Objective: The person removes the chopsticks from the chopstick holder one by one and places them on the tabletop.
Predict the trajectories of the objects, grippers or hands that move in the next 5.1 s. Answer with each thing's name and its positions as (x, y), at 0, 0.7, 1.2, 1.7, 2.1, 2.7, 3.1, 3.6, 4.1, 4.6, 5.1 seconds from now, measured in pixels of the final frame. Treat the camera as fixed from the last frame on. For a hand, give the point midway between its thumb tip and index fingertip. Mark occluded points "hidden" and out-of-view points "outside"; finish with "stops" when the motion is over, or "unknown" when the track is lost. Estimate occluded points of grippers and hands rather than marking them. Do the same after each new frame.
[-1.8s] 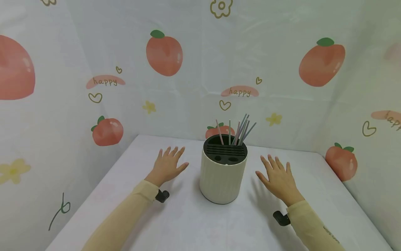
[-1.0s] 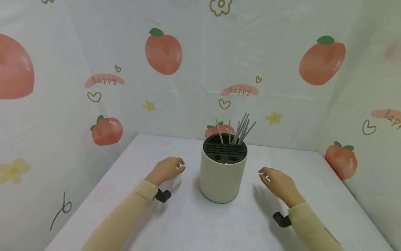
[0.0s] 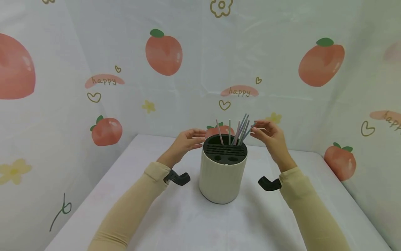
blue chopstick: (247, 133) (248, 133) (248, 133) (249, 128) (268, 106) (262, 163) (253, 188) (251, 192) stops
left hand: (204, 137) (205, 145) stops
right hand: (253, 127) (249, 131) (249, 133) (253, 123) (284, 84) (266, 136) (252, 164) (250, 171) (249, 172) (248, 173) (251, 164)

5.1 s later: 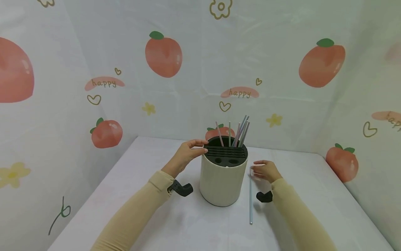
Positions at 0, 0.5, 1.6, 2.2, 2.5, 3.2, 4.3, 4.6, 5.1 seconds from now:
purple chopstick: (244, 135) (244, 135) (244, 135) (254, 121) (278, 108) (266, 184) (258, 197) stops
right hand: (252, 166) (258, 133) (245, 136) (260, 112) (290, 91) (265, 161) (255, 178) stops

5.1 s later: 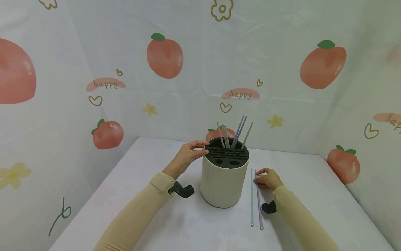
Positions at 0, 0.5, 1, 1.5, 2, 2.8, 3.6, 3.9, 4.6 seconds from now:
green chopstick: (247, 135) (247, 135) (247, 135) (247, 136) (248, 134) (279, 119) (269, 193) (266, 199) (264, 200)
right hand: (255, 180) (257, 148) (250, 135) (247, 138) (247, 135) (287, 100) (267, 174) (264, 180) (260, 183)

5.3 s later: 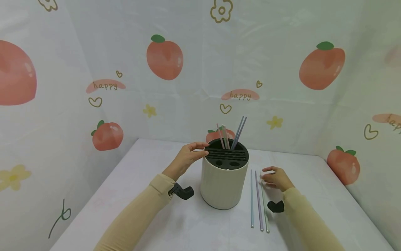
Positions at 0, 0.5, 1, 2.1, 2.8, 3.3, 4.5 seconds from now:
purple chopstick: (240, 133) (240, 133) (240, 133) (242, 127) (286, 114) (281, 171) (270, 203)
right hand: (262, 175) (258, 134) (241, 131) (244, 122) (298, 98) (283, 149) (267, 184)

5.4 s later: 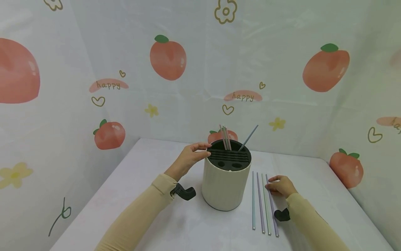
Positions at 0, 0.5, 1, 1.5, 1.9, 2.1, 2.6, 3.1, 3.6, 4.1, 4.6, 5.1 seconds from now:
blue chopstick: (249, 138) (249, 138) (249, 138) (248, 139) (248, 136) (250, 129) (286, 114) (288, 176) (280, 202) (278, 204) stops
right hand: (268, 186) (270, 149) (256, 135) (248, 139) (248, 134) (253, 124) (298, 99) (289, 152) (276, 182) (273, 185) stops

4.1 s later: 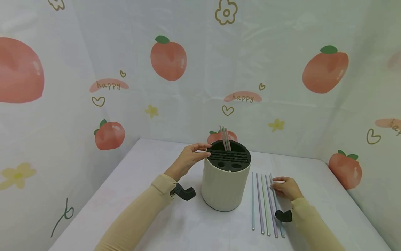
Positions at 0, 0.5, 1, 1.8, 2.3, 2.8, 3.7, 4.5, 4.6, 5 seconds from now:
pink chopstick: (228, 139) (228, 139) (228, 139) (228, 139) (228, 139) (224, 139) (245, 125) (287, 163) (286, 175) (283, 201)
right hand: (272, 186) (271, 187) (271, 188) (250, 140) (226, 140) (223, 141) (246, 117) (291, 142) (286, 153) (281, 181)

